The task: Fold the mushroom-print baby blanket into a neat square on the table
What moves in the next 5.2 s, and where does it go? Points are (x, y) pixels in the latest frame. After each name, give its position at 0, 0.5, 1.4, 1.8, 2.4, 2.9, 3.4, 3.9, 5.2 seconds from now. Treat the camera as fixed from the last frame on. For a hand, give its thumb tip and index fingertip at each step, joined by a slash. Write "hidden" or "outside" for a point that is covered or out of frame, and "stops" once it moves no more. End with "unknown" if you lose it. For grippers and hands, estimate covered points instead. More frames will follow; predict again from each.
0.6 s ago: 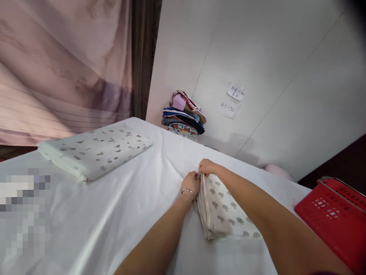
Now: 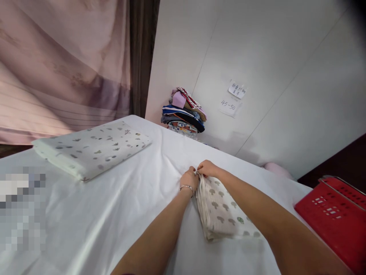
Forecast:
mushroom-print baby blanket: (226, 209) (227, 199) (224, 202) (224, 203) (226, 201) (228, 201) (226, 199) (233, 205) (230, 203)
right hand: (200, 173)/(197, 173) (205, 194)/(201, 183) (204, 186)/(203, 187) (205, 185)/(203, 187) (201, 186)/(200, 186) (195, 229)/(195, 205) (192, 228)/(193, 208) (193, 229)/(192, 212) (193, 229)/(190, 217)

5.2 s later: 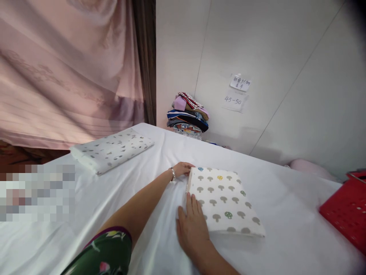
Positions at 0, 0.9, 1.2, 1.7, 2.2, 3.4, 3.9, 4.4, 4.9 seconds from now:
mushroom-print baby blanket: (222, 199) (222, 196) (223, 198) (219, 198) (236, 208) (242, 214) (243, 218) stops
left hand: (193, 171)/(195, 168) (194, 168)/(196, 165) (207, 186)/(208, 178) (199, 178)/(196, 168) (206, 211)/(201, 189) (213, 207)/(210, 197) (226, 229)/(229, 217) (213, 184)/(212, 175) (215, 174)/(220, 174)
right hand: (179, 220)/(179, 209) (178, 217)/(182, 205) (173, 231)/(175, 218) (252, 211)/(253, 201) (269, 201)/(269, 192) (273, 231)/(276, 213) (252, 257)/(248, 232) (217, 246)/(217, 215) (213, 251)/(210, 222)

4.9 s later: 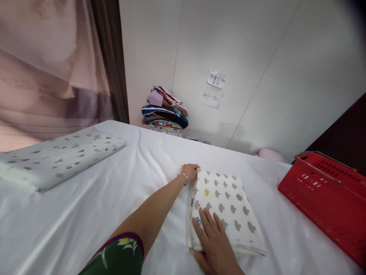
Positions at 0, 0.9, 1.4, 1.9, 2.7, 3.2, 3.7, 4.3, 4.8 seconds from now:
mushroom-print baby blanket: (223, 208) (224, 208) (221, 209) (219, 209) (218, 205) (204, 196) (203, 198) stops
left hand: (196, 171)/(201, 170) (212, 189)/(211, 179) (216, 195)/(212, 181) (216, 195)/(213, 181) (204, 188)/(195, 181) unknown
right hand: (196, 249)/(192, 221) (195, 253)/(194, 221) (226, 192)/(228, 179) (217, 185)/(218, 175) (241, 191)/(243, 183) (232, 193)/(234, 181) unknown

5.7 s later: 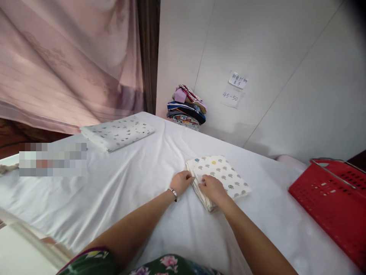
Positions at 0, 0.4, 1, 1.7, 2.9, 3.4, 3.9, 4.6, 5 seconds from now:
left hand: (193, 178)/(191, 181) (193, 178)/(191, 181) (191, 179)/(192, 182) (191, 177)/(192, 179) (194, 177)/(195, 180) (195, 176)/(194, 178) (193, 177)/(197, 177) (190, 170)/(190, 168) (188, 166)/(189, 168)

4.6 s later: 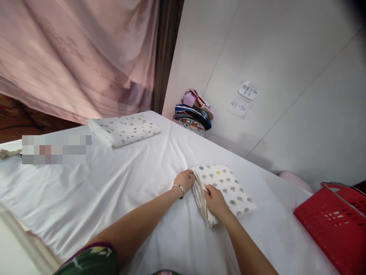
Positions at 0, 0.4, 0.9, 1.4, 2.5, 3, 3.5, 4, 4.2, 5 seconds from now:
left hand: (194, 177)/(194, 175) (192, 173)/(193, 175) (191, 172)/(191, 168) (191, 170)/(194, 168) (186, 173)/(190, 172) (190, 172)/(192, 172) (188, 172)/(191, 171) (189, 172)/(194, 172) (189, 171)/(191, 173) (192, 174)/(194, 176)
right hand: (207, 191)/(204, 193) (206, 193)/(202, 190) (203, 200)/(199, 191) (200, 199)/(199, 194) (201, 203)/(199, 192) (204, 202)/(200, 194) (205, 212)/(200, 196) (208, 219)/(201, 202) (207, 220)/(200, 204) (207, 224)/(202, 207)

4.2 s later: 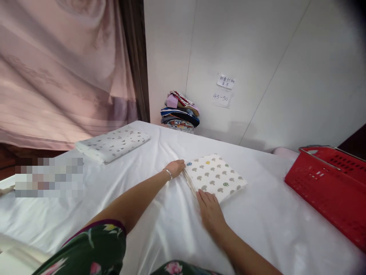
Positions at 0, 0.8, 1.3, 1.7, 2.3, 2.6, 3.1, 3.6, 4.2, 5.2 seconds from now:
mushroom-print baby blanket: (213, 177) (215, 177) (214, 176) (214, 175) (213, 178) (210, 177) (210, 177) (211, 177) (233, 227) (209, 183)
left hand: (182, 168)/(184, 170) (184, 170)/(187, 171) (183, 170)/(187, 171) (199, 181)/(204, 176) (205, 197)/(209, 185) (206, 208)/(214, 192) (211, 214)/(215, 191) (207, 203)/(218, 189) (209, 215)/(229, 188) (193, 161)/(186, 154)
right hand: (205, 206)/(196, 194) (204, 209)/(197, 195) (205, 207)/(197, 195) (204, 208)/(198, 194) (228, 202)/(224, 187) (246, 182)/(247, 179) (239, 174)/(240, 174) (240, 172)/(241, 168) (274, 174)/(285, 188) (223, 166)/(228, 160)

